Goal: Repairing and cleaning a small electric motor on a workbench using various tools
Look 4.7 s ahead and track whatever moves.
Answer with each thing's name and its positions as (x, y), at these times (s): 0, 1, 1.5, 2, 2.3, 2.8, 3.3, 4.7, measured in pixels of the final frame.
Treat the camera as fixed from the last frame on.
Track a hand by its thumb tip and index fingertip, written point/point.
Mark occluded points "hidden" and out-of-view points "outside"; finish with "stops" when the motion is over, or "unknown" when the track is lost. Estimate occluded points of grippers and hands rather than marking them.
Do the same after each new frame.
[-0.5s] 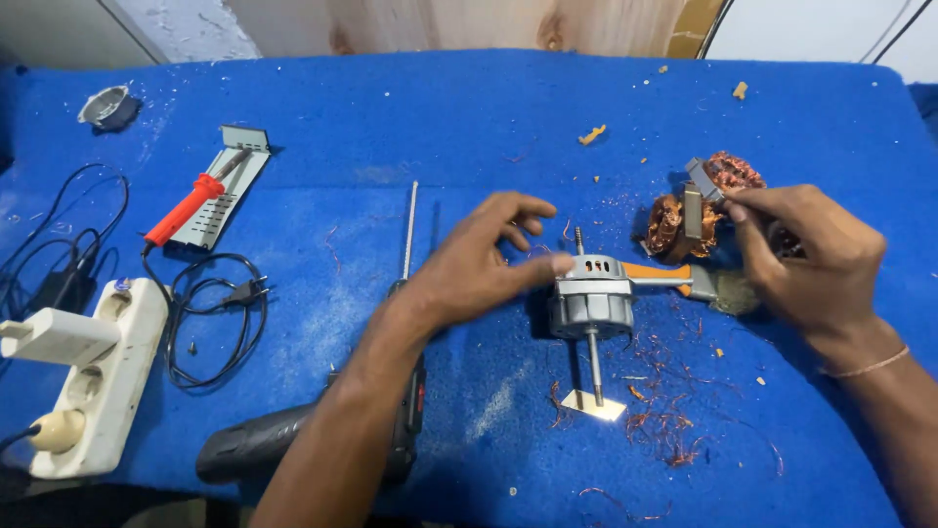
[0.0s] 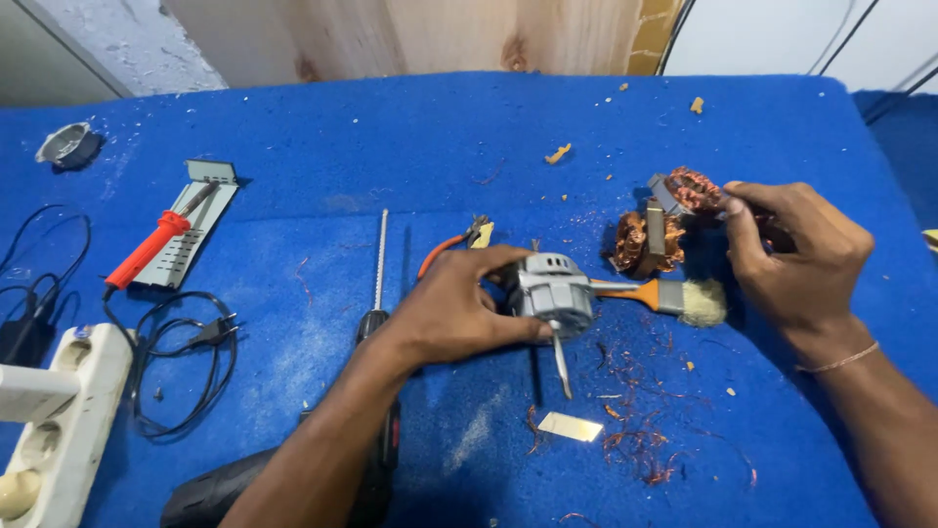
silver electric motor: (554, 293) (486, 165) (487, 164) (486, 164) (485, 166) (478, 178) stops
left hand: (545, 329)/(542, 261) (499, 189)/(459, 163) (497, 201)/(462, 162) (495, 205)/(461, 160) (495, 213)/(446, 142) outside outside (603, 426)/(602, 412)
right hand: (736, 198)/(727, 193) (711, 208)/(709, 195) (708, 210)/(705, 191) (705, 212)/(704, 193) (707, 212)/(705, 192) (698, 217)/(699, 194) (708, 221)/(706, 201) (706, 224)/(703, 200)

